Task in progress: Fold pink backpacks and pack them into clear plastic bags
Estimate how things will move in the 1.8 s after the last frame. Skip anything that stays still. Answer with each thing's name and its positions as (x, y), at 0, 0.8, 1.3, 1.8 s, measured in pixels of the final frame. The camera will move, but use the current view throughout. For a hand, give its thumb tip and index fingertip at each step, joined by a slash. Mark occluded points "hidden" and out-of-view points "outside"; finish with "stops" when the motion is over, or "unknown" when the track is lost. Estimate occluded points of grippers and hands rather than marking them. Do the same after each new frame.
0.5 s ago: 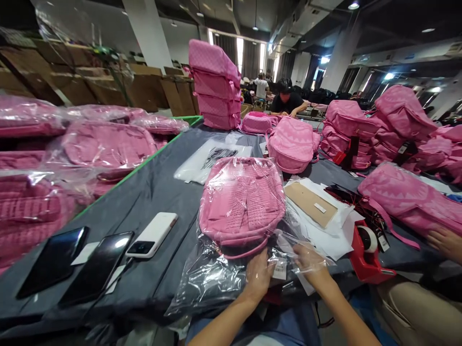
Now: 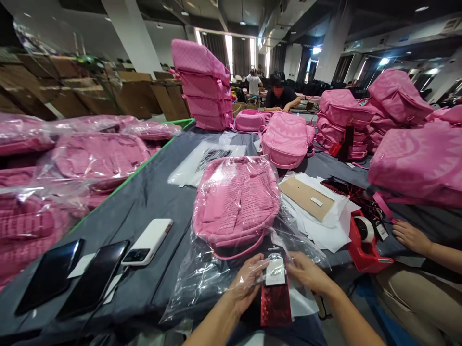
red hang tag with white label: (275, 286) (285, 284) (290, 276) hidden
left hand: (270, 259)/(264, 258) (280, 271)/(273, 275) (284, 274)/(292, 271) (277, 283)/(280, 279)
right hand: (280, 264)/(274, 269) (289, 274)/(285, 271) (299, 286)/(292, 271) (292, 314)/(283, 302)

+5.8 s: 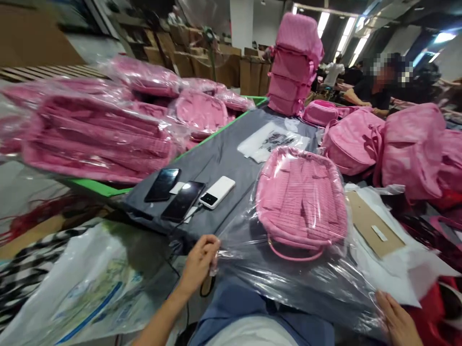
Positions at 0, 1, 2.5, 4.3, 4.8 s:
clear plastic bag: (297, 229) (297, 219) (299, 212) (293, 207) (301, 210)
left hand: (224, 244)/(221, 245) (217, 248)/(227, 245) (287, 231)/(280, 238) (289, 234)/(279, 238) (286, 231)/(281, 236)

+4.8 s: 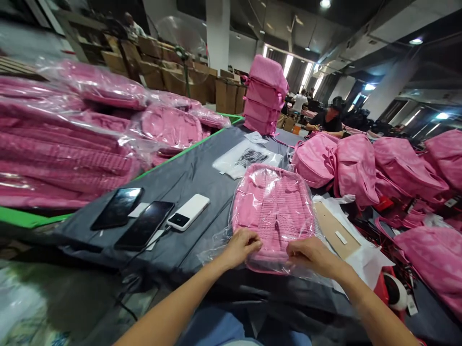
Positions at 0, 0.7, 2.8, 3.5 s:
right hand: (288, 263)/(298, 267) (280, 259)/(287, 250) (406, 339)/outside (250, 236)/(254, 229)

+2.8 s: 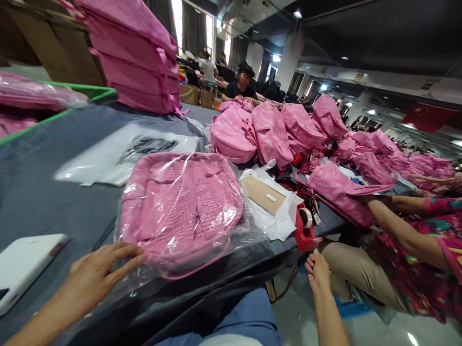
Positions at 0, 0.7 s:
right hand: (311, 244)/(312, 257) (163, 246)/(167, 235)

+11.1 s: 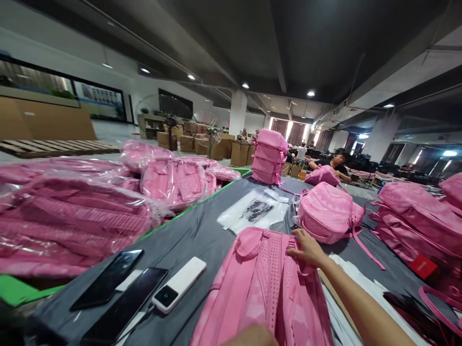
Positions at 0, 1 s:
pink patterned backpack: (263, 293) outside
left hand: (273, 320)/(262, 331) (260, 281)/(259, 268)
right hand: (288, 251)/(289, 236) (292, 291)/(289, 274)

